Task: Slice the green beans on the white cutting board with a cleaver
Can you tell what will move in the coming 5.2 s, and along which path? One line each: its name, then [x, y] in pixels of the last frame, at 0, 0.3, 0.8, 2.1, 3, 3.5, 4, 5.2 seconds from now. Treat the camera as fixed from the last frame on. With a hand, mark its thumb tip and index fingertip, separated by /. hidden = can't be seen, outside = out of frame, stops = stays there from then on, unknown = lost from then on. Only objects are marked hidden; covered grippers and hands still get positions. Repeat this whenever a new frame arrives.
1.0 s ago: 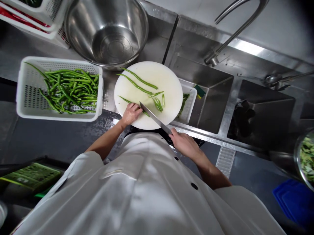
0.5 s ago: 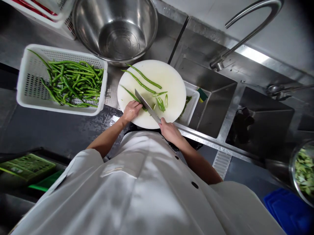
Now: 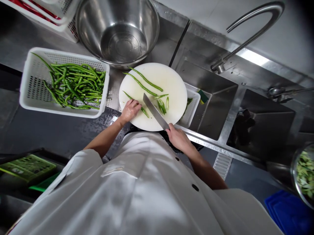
steel cleaver: [156, 112] [151, 113] [145, 106] [148, 111] [142, 106] [154, 113] [145, 112] [165, 108]
long green bean: [141, 85] [141, 85] [141, 85] [141, 85] [141, 85] [141, 85] [141, 85] [139, 99]
left hand: [139, 107]/[141, 107] [139, 108]/[142, 108] [137, 107]/[141, 108] [138, 109]/[142, 109] [127, 103]/[129, 103] [131, 105]/[134, 105] [134, 105]/[136, 106] [141, 101]/[143, 102]
right hand: [168, 130]/[168, 129] [161, 132]/[162, 130] [156, 124]/[157, 122] [161, 130]/[162, 128] [152, 122]/[154, 118] [165, 132]/[167, 129] [154, 129]/[155, 127] [173, 126]/[172, 126]

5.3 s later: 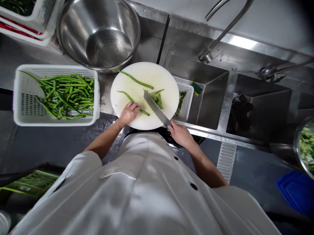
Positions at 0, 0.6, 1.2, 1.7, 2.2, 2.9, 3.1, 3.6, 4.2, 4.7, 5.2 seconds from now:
steel cleaver: [157, 110] [147, 111] [141, 104] [152, 112] [144, 108] [144, 104] [148, 110] [146, 119] [135, 108] [135, 106] [146, 107]
long green bean: [134, 103] [132, 102] [129, 99] [136, 105] [133, 104] [133, 104] [135, 112] [135, 114] [132, 112] [132, 111] hidden
left hand: [137, 109]/[141, 109] [138, 110]/[142, 111] [138, 110]/[141, 111] [135, 107]/[138, 108] [136, 107]/[138, 108] [129, 102]/[132, 102] [130, 108]/[134, 109] [131, 113]/[134, 112] [130, 112]/[134, 112] [127, 111]/[131, 112] [134, 81]/[135, 81]
right hand: [169, 126]/[169, 124] [161, 128]/[162, 126] [153, 123]/[154, 120] [164, 131]/[165, 128] [156, 125]/[157, 123] [156, 119]/[156, 118] [160, 126]/[162, 125] [157, 133]/[159, 132] [149, 125]/[151, 121] [149, 120]/[150, 118] [158, 121]/[157, 122]

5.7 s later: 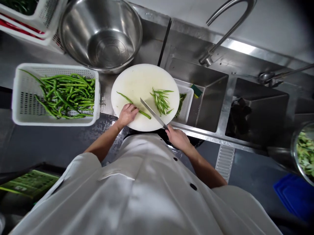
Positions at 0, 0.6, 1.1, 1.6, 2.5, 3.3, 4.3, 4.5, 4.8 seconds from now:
steel cleaver: [154, 114] [152, 115] [142, 107] [140, 105] [138, 104] [141, 109] [154, 104] [158, 105] [158, 104]
bunch of green beans: hidden hidden hidden hidden hidden hidden [79, 104] [66, 92] [126, 97]
left hand: [136, 111]/[140, 111] [137, 110]/[140, 111] [136, 110]/[140, 111] [128, 103]/[132, 103] [127, 101]/[131, 102] [133, 107]/[136, 109] [87, 105]/[88, 100] [76, 94]/[75, 88] [136, 100]/[139, 101]
right hand: [168, 132]/[169, 129] [162, 130]/[164, 128] [156, 124]/[157, 122] [151, 122]/[153, 119] [146, 119]/[149, 115] [153, 125]/[154, 123] [161, 120]/[164, 122] [165, 120]/[168, 123] [165, 120]/[168, 122]

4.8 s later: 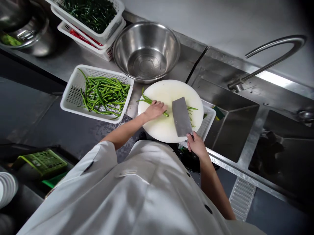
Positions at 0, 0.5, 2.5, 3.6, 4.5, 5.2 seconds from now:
steel cleaver: [182, 117] [182, 118] hidden [178, 132] [182, 128] [173, 124]
long green bean: hidden hidden [164, 112] [158, 119] [164, 123] [163, 120]
left hand: [162, 109]/[164, 111] [111, 90]/[114, 81] [164, 105]/[169, 101] [162, 124]/[165, 124] [160, 122]/[162, 122] [161, 119]/[163, 120]

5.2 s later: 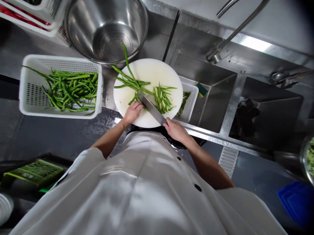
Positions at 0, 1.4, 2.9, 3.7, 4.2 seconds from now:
steel cleaver: [152, 109] [157, 117] [154, 110] [159, 112] [154, 111]
long green bean: [143, 106] [142, 110] [145, 106] [146, 104] [149, 111]
right hand: [165, 124]/[166, 124] [172, 136]/[174, 135] [165, 128]/[166, 126] [168, 131]/[170, 129] [163, 130]/[164, 129]

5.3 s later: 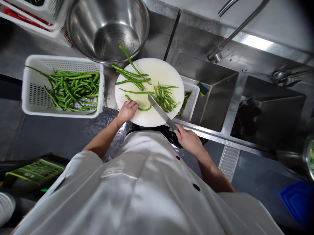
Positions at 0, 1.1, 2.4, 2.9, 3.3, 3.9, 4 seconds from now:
steel cleaver: [162, 112] [150, 111] [153, 113] [156, 115] [160, 112] [150, 111] [153, 112]
long green bean: [136, 92] [136, 92] [136, 92] [137, 92] [130, 101] [135, 103] [135, 103]
left hand: [136, 107]/[139, 107] [142, 111]/[145, 111] [140, 107]/[143, 108] [137, 96]/[139, 95] [128, 100]/[132, 100] [139, 108]/[142, 108] [139, 108]/[142, 108]
right hand: [175, 131]/[176, 128] [165, 130]/[166, 128] [164, 129]/[166, 128] [169, 133]/[169, 131] [171, 130]/[171, 129] [165, 128]/[166, 127] [163, 127]/[165, 126]

